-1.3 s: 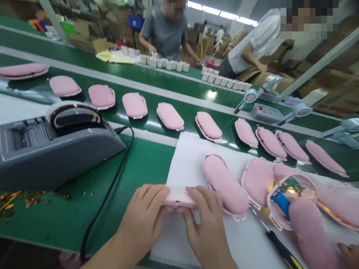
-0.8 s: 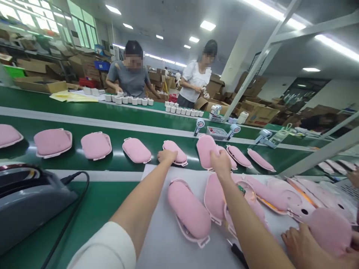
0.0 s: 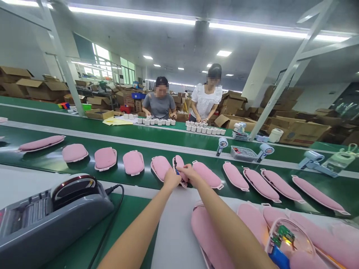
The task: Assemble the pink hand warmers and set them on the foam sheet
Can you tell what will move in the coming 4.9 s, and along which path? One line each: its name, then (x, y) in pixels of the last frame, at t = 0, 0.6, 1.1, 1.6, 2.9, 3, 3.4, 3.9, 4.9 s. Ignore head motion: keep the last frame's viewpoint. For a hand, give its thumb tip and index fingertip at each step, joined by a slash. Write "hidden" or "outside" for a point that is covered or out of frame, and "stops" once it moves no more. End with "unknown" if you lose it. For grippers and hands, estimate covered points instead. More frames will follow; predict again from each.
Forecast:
pink hand warmer: (179, 170) outside outside outside outside outside outside outside outside
left hand: (182, 171)/(178, 169) outside/(163, 228) outside/(170, 248) outside/(170, 246) outside/(169, 245) outside/(169, 243) outside/(172, 243) unknown
right hand: (178, 165)/(179, 165) outside outside outside outside outside outside outside (190, 247)/(185, 254)

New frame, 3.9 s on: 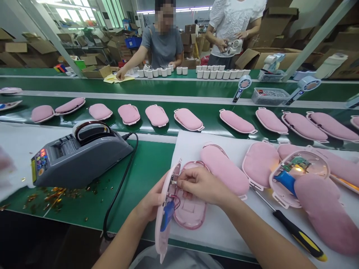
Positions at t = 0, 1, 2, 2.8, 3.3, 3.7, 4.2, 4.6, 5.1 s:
pink hand warmer: (179, 200) (180, 200) (182, 214) (180, 188) (180, 191) (181, 190) (179, 192) (173, 197) (174, 201)
right hand: (179, 185)/(180, 192) (194, 168)/(191, 172) (187, 198)/(186, 204) (199, 184)/(193, 177) (198, 194)/(192, 187) (197, 193)/(194, 185) (194, 200)/(191, 189) (179, 200)/(182, 185) (189, 208)/(191, 190)

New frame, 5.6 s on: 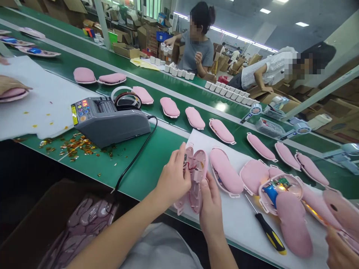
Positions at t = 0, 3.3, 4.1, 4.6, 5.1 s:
pink hand warmer: (191, 179) (187, 236) (187, 217) (197, 182) (198, 176)
left hand: (184, 166)/(186, 142) (201, 195)/(206, 218) (201, 182)/(208, 200) (188, 179)/(193, 173) (191, 174)/(194, 169)
right hand: (202, 179)/(199, 170) (214, 191)/(209, 212) unknown

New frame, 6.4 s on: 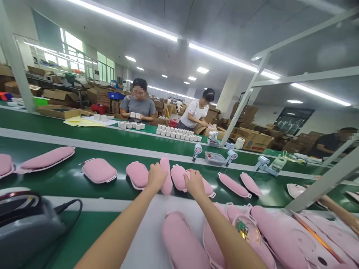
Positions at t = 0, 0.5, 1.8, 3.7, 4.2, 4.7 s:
pink hand warmer: (200, 183) (203, 196) stops
pink hand warmer: (165, 176) (118, 216) (106, 239) outside outside hidden
pink hand warmer: (137, 175) (137, 175) (137, 175) (150, 175) outside outside
left hand: (166, 169)/(162, 166) (138, 202)/(135, 199) (72, 243)/(85, 212) unknown
right hand: (182, 173)/(184, 169) (126, 232)/(137, 199) outside/(103, 253) (146, 175)/(151, 171) outside outside

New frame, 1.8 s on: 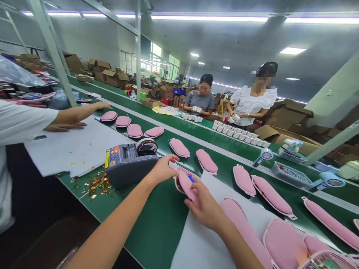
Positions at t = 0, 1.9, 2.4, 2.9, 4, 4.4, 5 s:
pink hand warmer: (186, 183) (129, 138) (129, 138) hidden hidden hidden hidden
pink hand warmer: (206, 161) (214, 155) (200, 218) (194, 230) (201, 233) (202, 237) (205, 237)
right hand: (190, 198)/(188, 188) (209, 156)/(212, 154) (204, 225)/(198, 219) (207, 238)/(197, 231) (212, 209)/(208, 208) (199, 218)/(200, 225) (201, 218)/(203, 229)

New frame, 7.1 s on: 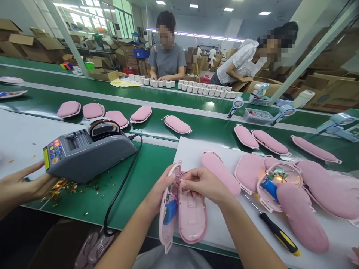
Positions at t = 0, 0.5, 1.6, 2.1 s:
left hand: (176, 174)/(182, 166) (177, 177)/(182, 166) (174, 175)/(181, 166) (168, 181)/(176, 164)
right hand: (178, 186)/(183, 190) (186, 189)/(187, 195) (180, 189)/(183, 193) (186, 202)/(191, 177)

